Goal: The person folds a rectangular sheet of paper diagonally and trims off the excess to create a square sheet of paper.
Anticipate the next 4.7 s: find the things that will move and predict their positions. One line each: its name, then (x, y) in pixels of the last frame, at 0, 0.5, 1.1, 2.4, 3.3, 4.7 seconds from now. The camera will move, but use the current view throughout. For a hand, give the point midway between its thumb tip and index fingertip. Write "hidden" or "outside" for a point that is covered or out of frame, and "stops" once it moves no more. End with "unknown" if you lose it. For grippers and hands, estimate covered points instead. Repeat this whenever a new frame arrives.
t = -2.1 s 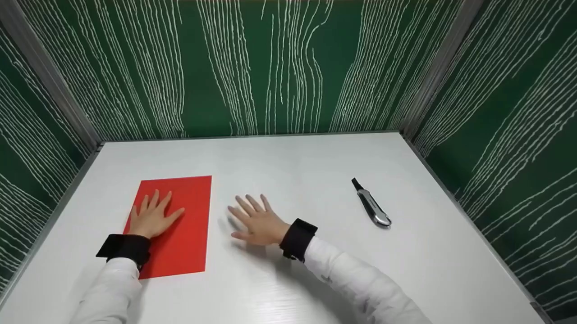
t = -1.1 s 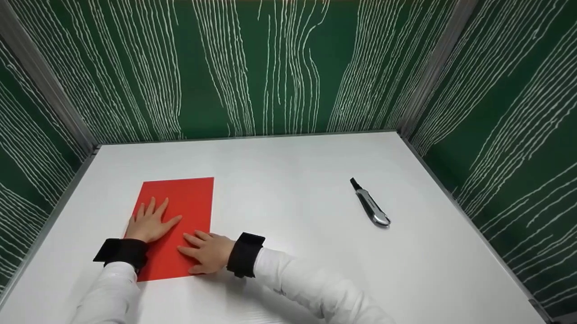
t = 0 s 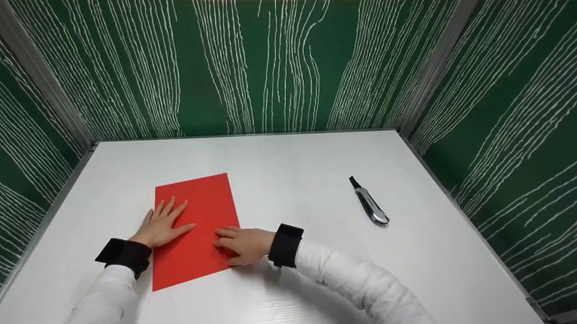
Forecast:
red sheet of paper: (196, 227) (227, 226) (261, 224) (274, 219) stops
left hand: (202, 212) (226, 217) (260, 226) (284, 240) (284, 241) (285, 236)
right hand: (232, 252) (267, 246) (300, 235) unknown

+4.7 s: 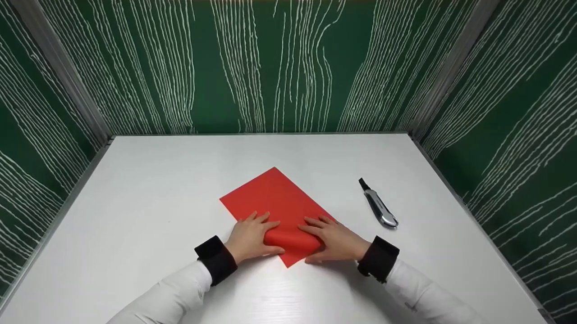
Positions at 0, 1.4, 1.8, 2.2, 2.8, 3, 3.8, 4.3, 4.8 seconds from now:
red sheet of paper: (280, 216) (274, 208) (273, 207) stops
left hand: (293, 234) (271, 233) (272, 229) (270, 221) (273, 208) (274, 202) (285, 208) (288, 214) (289, 215)
right hand: (313, 241) (331, 232) (335, 231) (336, 228) (334, 215) (333, 211) (329, 206) (308, 209) (293, 224)

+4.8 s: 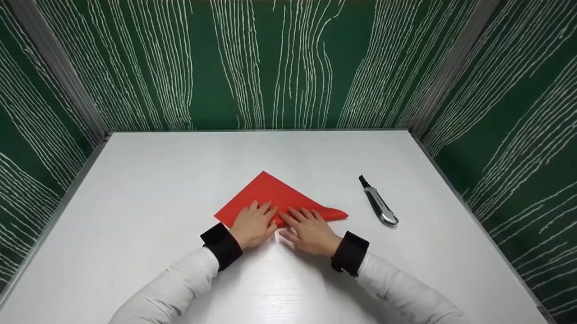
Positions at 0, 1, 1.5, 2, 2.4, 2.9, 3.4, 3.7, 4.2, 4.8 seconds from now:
left hand: (288, 213) (288, 212) (289, 211) (290, 212) (290, 212) (290, 213) (290, 213) (293, 216) (298, 228) (300, 233)
right hand: (292, 222) (291, 220) (292, 219) (292, 219) (293, 219) (293, 218) (297, 215) (303, 214) stops

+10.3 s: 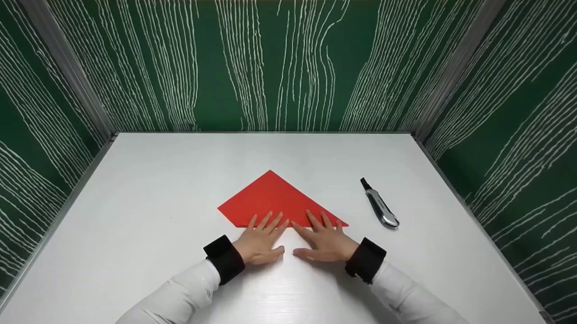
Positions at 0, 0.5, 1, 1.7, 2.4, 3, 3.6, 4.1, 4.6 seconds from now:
left hand: (297, 234) (284, 234) (272, 236) (253, 239) (253, 235) (294, 239) (294, 234) (285, 227) (277, 215)

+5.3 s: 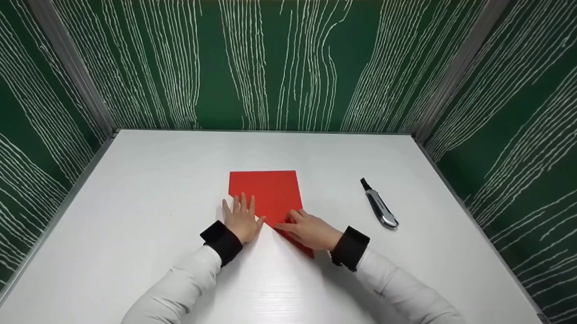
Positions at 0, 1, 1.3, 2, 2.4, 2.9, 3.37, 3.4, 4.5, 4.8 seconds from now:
right hand: (293, 229) (285, 228) (292, 232) (308, 235) (312, 234) (312, 233) (304, 212) (303, 211) (296, 217) (295, 221)

